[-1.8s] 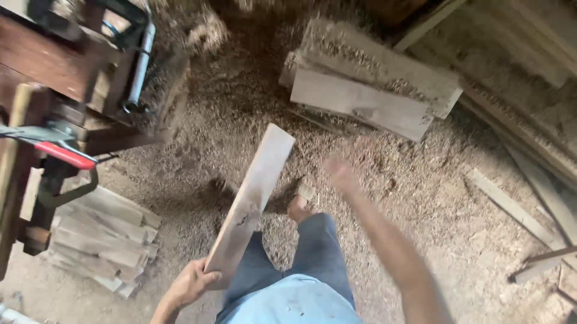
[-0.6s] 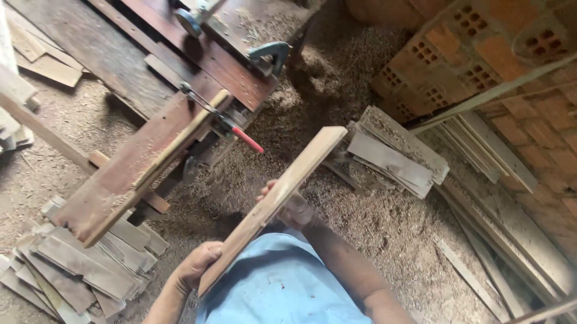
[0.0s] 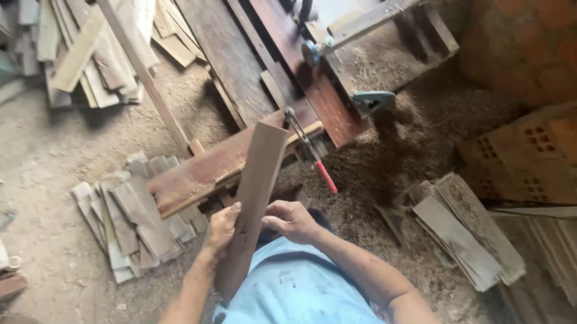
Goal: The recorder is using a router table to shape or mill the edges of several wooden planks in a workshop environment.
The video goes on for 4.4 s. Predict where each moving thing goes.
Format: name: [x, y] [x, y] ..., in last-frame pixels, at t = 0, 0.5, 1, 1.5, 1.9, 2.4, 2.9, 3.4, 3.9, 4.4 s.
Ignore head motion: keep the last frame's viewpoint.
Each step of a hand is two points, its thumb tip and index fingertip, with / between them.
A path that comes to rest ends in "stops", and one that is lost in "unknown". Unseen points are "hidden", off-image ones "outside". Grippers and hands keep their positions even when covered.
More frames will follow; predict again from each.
wooden plank with a dark knot: [252, 207] [211, 151] [282, 102] [290, 109] [290, 117] [274, 91] [252, 50] [248, 41] [246, 38] [245, 36]
wooden sliding sled: [225, 162] [225, 162] [225, 162] [225, 162] [246, 154] [235, 128] [213, 86] [207, 76] [205, 69] [205, 68]
red-handled toggle clamp: [311, 151] [308, 138] [305, 137] [309, 144] [310, 153] [296, 128] [270, 93] [265, 84] [264, 80] [261, 78]
left hand: [236, 204]/[244, 211] [196, 145]/[189, 159] [275, 94]/[269, 105] [284, 98]/[280, 103] [293, 128]/[278, 121] [277, 123]/[269, 98] [252, 85]/[250, 53] [248, 77]/[246, 44] [246, 72]/[246, 39] [244, 70]/[243, 40]
right hand: [265, 217]/[263, 214] [324, 164]/[327, 163] [321, 157]/[324, 157] [322, 164]/[325, 154] [324, 131]/[329, 128] [287, 90]/[289, 65] [261, 49]/[264, 28] [258, 41]/[259, 18] [256, 38]/[258, 15] [255, 37]/[257, 14]

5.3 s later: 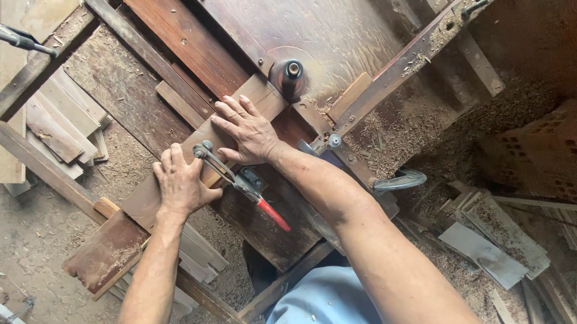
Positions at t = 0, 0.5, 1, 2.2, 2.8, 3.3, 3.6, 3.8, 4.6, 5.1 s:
wooden plank with a dark knot: [206, 151] [203, 150] [201, 149] [158, 146] [207, 287] [393, 319] [424, 265] [408, 251] [366, 193] [353, 173]
wooden sliding sled: [165, 203] [165, 200] [161, 201] [127, 192] [246, 246] [271, 275] stops
red-handled toggle clamp: [243, 185] [240, 182] [237, 175] [221, 154] [326, 235] [342, 251] [352, 261] stops
left hand: [219, 192]/[205, 150] [218, 190]/[203, 154] [219, 187]/[201, 152] [177, 159]/[145, 146] [201, 295]/[202, 286] [381, 312]/[394, 317] outside outside [312, 139]/[285, 148] [300, 124]/[279, 136]
right hand: [222, 152]/[214, 115] [222, 150]/[214, 113] [219, 145]/[210, 110] [229, 204]/[231, 193] [347, 288]/[346, 268] outside [474, 307]/[461, 298] [458, 289]/[443, 283] [411, 251]/[428, 237] [384, 228]/[378, 217]

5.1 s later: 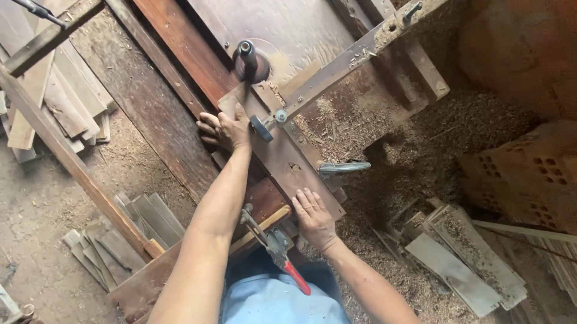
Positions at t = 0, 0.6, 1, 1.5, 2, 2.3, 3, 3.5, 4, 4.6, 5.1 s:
wooden plank with a dark knot: [281, 155] [271, 142] [262, 134] [251, 118] [244, 101] [248, 102] [226, 72] [212, 59] [196, 39] [185, 8] [180, 139]
left hand: [237, 102]/[221, 114] [230, 84]/[208, 93] [221, 73]/[199, 80] [208, 51]/[185, 57] [215, 56]/[183, 53] [248, 90]/[231, 89] [227, 61]/[210, 56] [207, 43]/[194, 42] [190, 18]/[178, 18] outside [159, 140]/[147, 146]
right hand: [302, 211]/[295, 197] [286, 194]/[281, 182] [275, 188]/[268, 176] [262, 176]/[248, 161] [256, 163]/[242, 149] [251, 159]/[243, 142] [223, 142]/[220, 111] [202, 126]/[198, 92] [186, 102]/[182, 70] [157, 66]/[162, 47] [215, 267]/[208, 241]

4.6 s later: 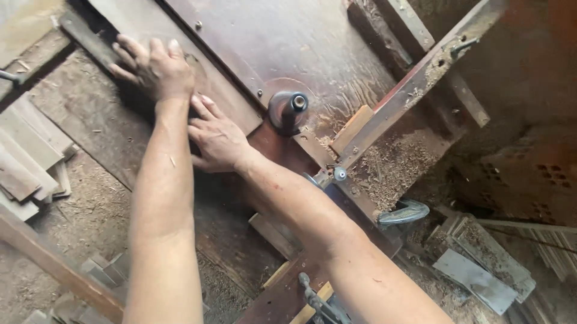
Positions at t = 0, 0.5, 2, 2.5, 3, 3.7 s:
wooden plank with a dark knot: [171, 52] [183, 196] outside outside outside hidden
red-handled toggle clamp: [325, 308] hidden outside outside outside outside
left hand: [172, 48]/[159, 51] [189, 231]/[171, 237] outside outside outside outside
right hand: [185, 157]/[187, 131] outside outside outside outside outside/[400, 322]

